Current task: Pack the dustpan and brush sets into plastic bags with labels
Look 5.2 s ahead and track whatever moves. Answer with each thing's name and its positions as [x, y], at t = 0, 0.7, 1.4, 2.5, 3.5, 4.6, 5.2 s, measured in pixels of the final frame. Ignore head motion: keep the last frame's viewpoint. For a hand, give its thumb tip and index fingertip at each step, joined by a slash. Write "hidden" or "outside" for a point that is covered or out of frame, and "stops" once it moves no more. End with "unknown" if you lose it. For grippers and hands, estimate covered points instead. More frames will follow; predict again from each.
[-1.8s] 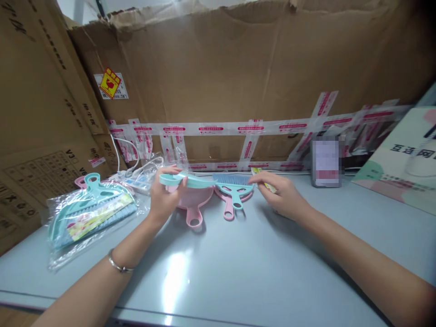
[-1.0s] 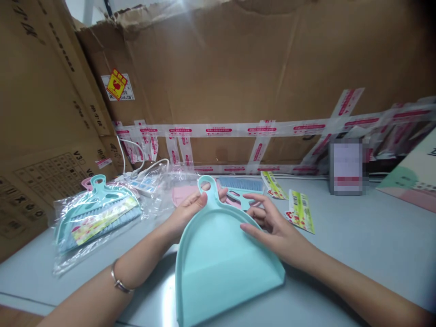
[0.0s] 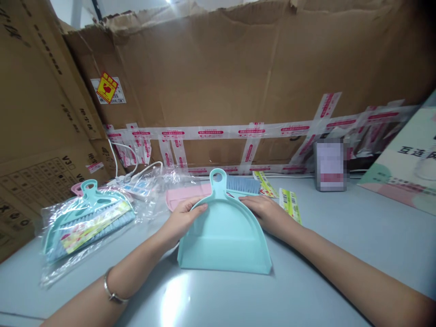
teal dustpan: [223, 233] [223, 233] [207, 230] [225, 243] [221, 256] [222, 236] [221, 214]
teal brush with blue bristles: [242, 188] [246, 186] [223, 242] [219, 237] [215, 246] [214, 232] [218, 214]
yellow-green paper label: [290, 205] [290, 205] [290, 205] [290, 205] [290, 205] hidden [234, 234]
left hand: [211, 205]/[215, 198] [210, 205]/[215, 200] [204, 195]/[211, 195] [215, 209]/[215, 210] [213, 210]/[204, 225] [205, 199]/[206, 209] [203, 196]/[204, 200]
right hand: [244, 210]/[232, 207] [262, 190]/[255, 190] [234, 211]/[231, 209] [228, 212]/[223, 209] [226, 221]/[221, 221] unknown

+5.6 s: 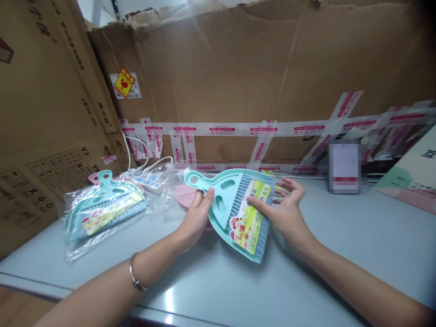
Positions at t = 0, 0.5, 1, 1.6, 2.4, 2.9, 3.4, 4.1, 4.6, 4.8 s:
teal dustpan: [237, 208] [243, 203] [253, 193] [271, 185] [301, 179] [284, 231] [263, 222] [252, 203] [245, 202] [243, 205]
teal brush with blue bristles: [236, 205] [242, 200] [251, 190] [269, 181] [300, 174] [274, 227] [258, 218] [249, 199] [244, 199] [241, 202]
yellow-green paper label: [250, 216] [248, 220] [256, 204] [272, 191] [319, 188] [293, 239] [263, 225] [252, 223] [258, 211] [251, 240]
clear plastic bag: [174, 183] [174, 183] [174, 183] [184, 177] [194, 162] [201, 194] [214, 193] [228, 180] [240, 186] [240, 192]
left hand: [215, 188]/[214, 196] [239, 214]/[226, 193] [232, 207]/[219, 185] [202, 193]/[201, 185] [188, 186]/[198, 177] [205, 207]/[213, 198] [223, 205]/[229, 198] [227, 206]/[235, 199] [257, 235]/[263, 232] [250, 226]/[261, 222]
right hand: [249, 195]/[277, 178] [248, 198]/[243, 190] [260, 187]/[259, 180] [274, 183]/[276, 175] [309, 170]/[304, 156] [272, 211]/[269, 208] [261, 203]/[254, 198] [256, 204]/[253, 195] [253, 211]/[253, 201] [249, 216]/[246, 204]

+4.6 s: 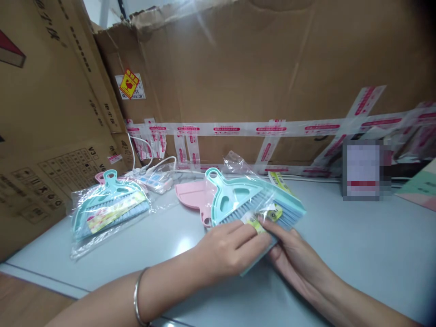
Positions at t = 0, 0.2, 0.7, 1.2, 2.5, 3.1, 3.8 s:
teal dustpan: [249, 207] [248, 210] [257, 206] [274, 204] [244, 198] [254, 201] [253, 192]
teal brush with blue bristles: [247, 203] [246, 207] [255, 202] [269, 199] [244, 195] [254, 197] [253, 189]
yellow-green paper label: [262, 218] [255, 249] [267, 227] [275, 215] [244, 203] [249, 210] [245, 207]
clear plastic bag: [242, 193] [241, 199] [250, 194] [271, 201] [244, 198] [254, 201] [253, 192]
left hand: [261, 244]/[268, 241] [253, 234]/[265, 230] [269, 254]/[276, 234] [252, 219]/[255, 213] [225, 192]/[229, 194] [234, 204]/[225, 214] [235, 207]/[210, 175]
right hand: [257, 217]/[257, 206] [253, 223]/[250, 209] [261, 212]/[261, 201] [279, 202]/[280, 193] [269, 212]/[263, 216] [267, 207]/[269, 187] [261, 219]/[292, 174]

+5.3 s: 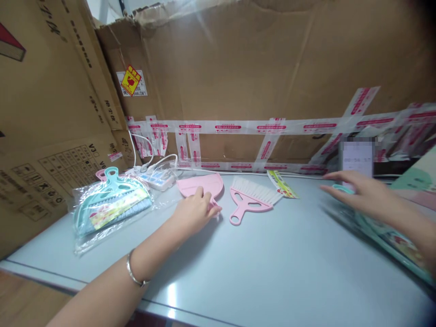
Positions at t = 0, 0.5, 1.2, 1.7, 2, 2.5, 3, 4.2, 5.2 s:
pink dustpan: [201, 187] [203, 187] [211, 157] [226, 166] [237, 184] [252, 195] [251, 240] [254, 251] [249, 249]
pink brush with white bristles: [251, 200] [250, 200] [263, 198] [284, 189] [280, 197] [271, 208] [264, 224] [248, 236] [244, 236]
left hand: [219, 207]/[208, 203] [211, 207]/[214, 210] [193, 168]/[177, 180] [204, 174]/[197, 167] [204, 172]/[205, 159] [228, 192]/[195, 139] [242, 203]/[243, 193] [242, 207]/[236, 217] [237, 203]/[236, 214]
right hand: [321, 184]/[322, 180] [271, 209]/[262, 211] [278, 204]/[276, 202] [300, 190]/[298, 189] [297, 197]/[294, 197] [284, 201]/[276, 198] [267, 199]/[268, 203] [252, 213]/[242, 211] [273, 196]/[269, 192]

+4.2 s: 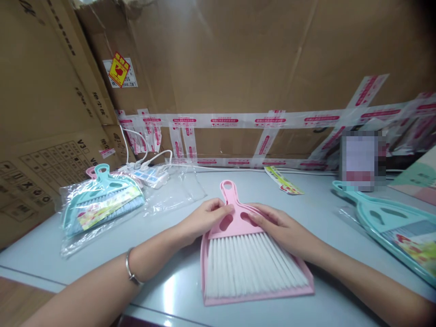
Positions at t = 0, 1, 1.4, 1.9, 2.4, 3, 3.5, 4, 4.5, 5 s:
pink dustpan: [249, 254] [243, 251] [241, 246] [237, 209] [232, 205] [256, 208] [257, 212] [259, 215] [260, 215] [265, 226]
pink brush with white bristles: [242, 239] [238, 238] [237, 232] [231, 207] [229, 198] [250, 203] [251, 205] [253, 208] [254, 208] [257, 220]
yellow-green paper label: [282, 181] [282, 181] [284, 179] [231, 190] [237, 193] [262, 204] [266, 211] [268, 213] [276, 214] [282, 225]
clear plastic bag: [176, 190] [176, 190] [176, 190] [176, 190] [176, 190] [176, 190] [164, 190] [160, 194] [171, 183] [197, 193]
left hand: [236, 207]/[231, 217] [232, 202]/[230, 213] [228, 199]/[227, 208] [212, 188]/[225, 191] [237, 207]/[234, 189] [216, 194]/[209, 183] [200, 194]/[189, 193] [184, 195]/[182, 192] [183, 192]/[191, 187] [200, 190]/[205, 193]
right hand: [247, 213]/[237, 210] [270, 194]/[266, 189] [296, 190]/[297, 195] [255, 220]/[246, 219] [244, 231]/[234, 223] [263, 194]/[260, 186] [263, 196]/[261, 189] [264, 197]/[261, 189] [267, 196]/[263, 189] [265, 203]/[262, 196]

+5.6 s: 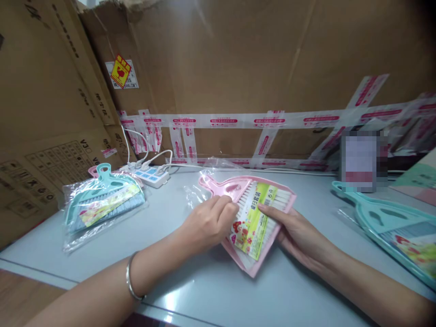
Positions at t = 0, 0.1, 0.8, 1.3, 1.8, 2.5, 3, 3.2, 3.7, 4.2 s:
pink dustpan: [251, 218] [246, 221] [256, 198] [253, 198] [242, 194] [242, 196] [237, 190] [240, 189] [242, 191] [239, 183]
pink brush with white bristles: [247, 211] [244, 211] [254, 191] [250, 190] [241, 188] [241, 190] [236, 185] [239, 184] [241, 185] [238, 178]
yellow-green paper label: [255, 220] [251, 225] [266, 205] [262, 210] [250, 203] [243, 198] [237, 193] [240, 191] [242, 192] [239, 189]
clear plastic bag: [215, 189] [221, 198] [246, 187] [248, 189] [239, 189] [242, 192] [236, 189] [240, 189] [242, 191] [238, 183]
left hand: [229, 213]/[236, 216] [234, 219]/[241, 223] [200, 179]/[203, 180] [244, 212]/[235, 195] [232, 204]/[230, 195] [232, 200]/[224, 188] [220, 201]/[215, 200] [224, 193]/[215, 191] [226, 212]/[222, 193] [220, 196]/[217, 182]
right hand: [256, 203]/[252, 191] [253, 208]/[247, 195] [269, 197]/[268, 185] [266, 196]/[263, 189] [272, 189]/[272, 205] [260, 204]/[258, 200] [261, 206]/[265, 208] [265, 197]/[272, 210] [264, 224]/[264, 181] [267, 194]/[267, 195]

